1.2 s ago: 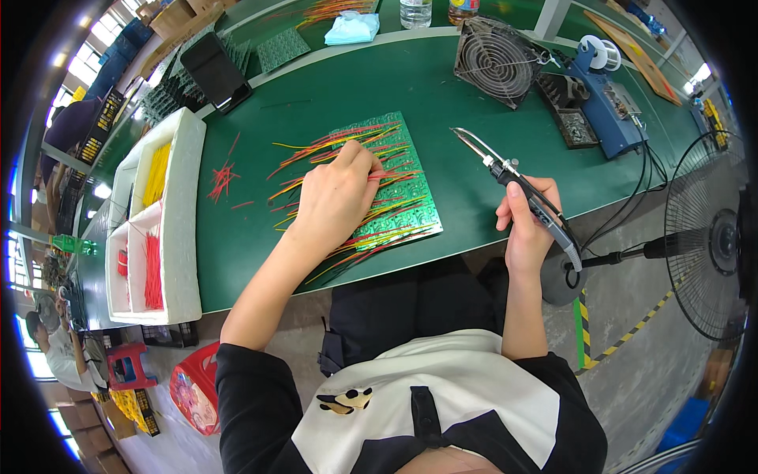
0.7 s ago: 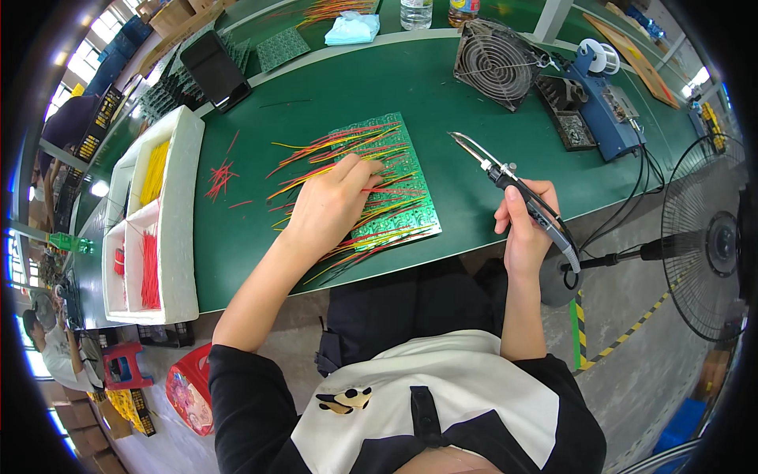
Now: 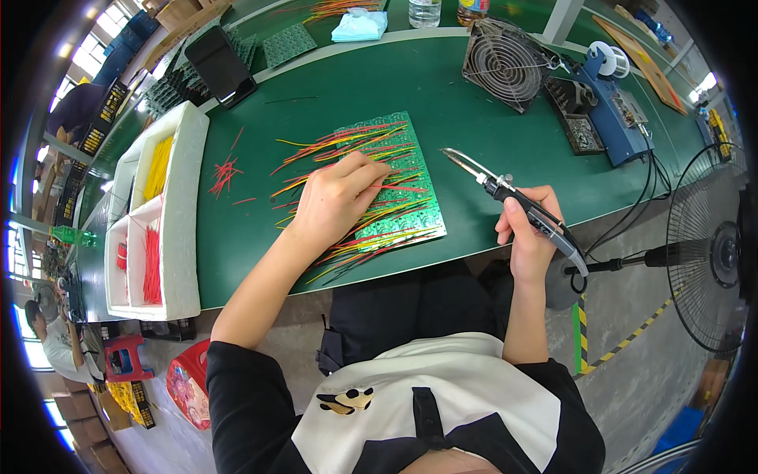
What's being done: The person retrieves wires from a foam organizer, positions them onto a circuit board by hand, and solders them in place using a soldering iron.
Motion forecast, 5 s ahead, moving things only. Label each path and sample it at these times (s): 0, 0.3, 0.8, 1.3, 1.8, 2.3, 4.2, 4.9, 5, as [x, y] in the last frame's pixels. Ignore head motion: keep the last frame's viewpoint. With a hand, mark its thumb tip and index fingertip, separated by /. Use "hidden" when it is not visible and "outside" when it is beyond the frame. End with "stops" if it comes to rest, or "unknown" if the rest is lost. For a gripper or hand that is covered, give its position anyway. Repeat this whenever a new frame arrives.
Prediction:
soldering iron with solder feed tube: [516, 200] [510, 204] [508, 202] [507, 200] [506, 197] [512, 193] [519, 194] [569, 185] [571, 186]
short red wire: [400, 188] [401, 188] [402, 187] [403, 189] [403, 190] [404, 189] [402, 193] [406, 218] [406, 222]
left hand: [377, 179]/[386, 171] [379, 179]/[388, 171] [381, 179]/[388, 170] [384, 178]/[389, 170] [384, 179]/[389, 171] [385, 179]/[388, 171] [384, 179]/[387, 172] [413, 239]/[402, 211] [411, 235]/[398, 206]

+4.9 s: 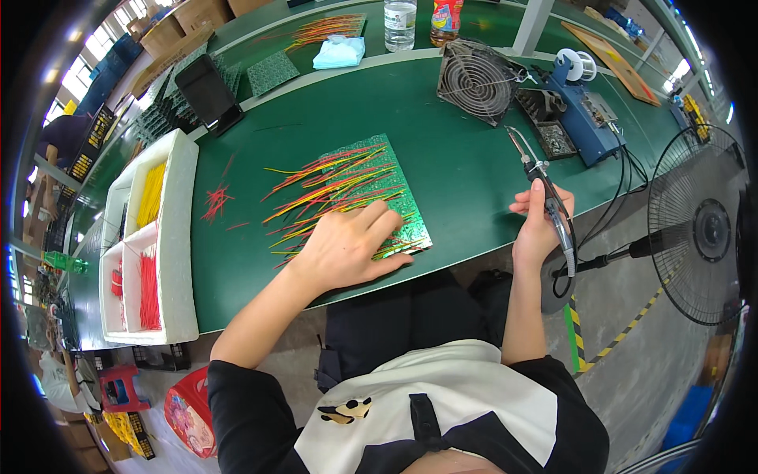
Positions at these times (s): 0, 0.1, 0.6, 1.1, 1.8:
soldering iron with solder feed tube: [545, 190] [547, 190] [543, 188] [525, 197] [492, 222]
short red wire: [393, 234] [394, 238] [393, 186] [383, 175] [391, 192]
left hand: [401, 253]/[389, 227] [398, 249]/[385, 223] [365, 196]/[364, 191] [367, 201]/[367, 195] [371, 205]/[371, 201]
right hand: [538, 181]/[542, 185] [538, 182]/[543, 185] [534, 182]/[541, 182] [517, 190]/[522, 189] [488, 219]/[492, 218]

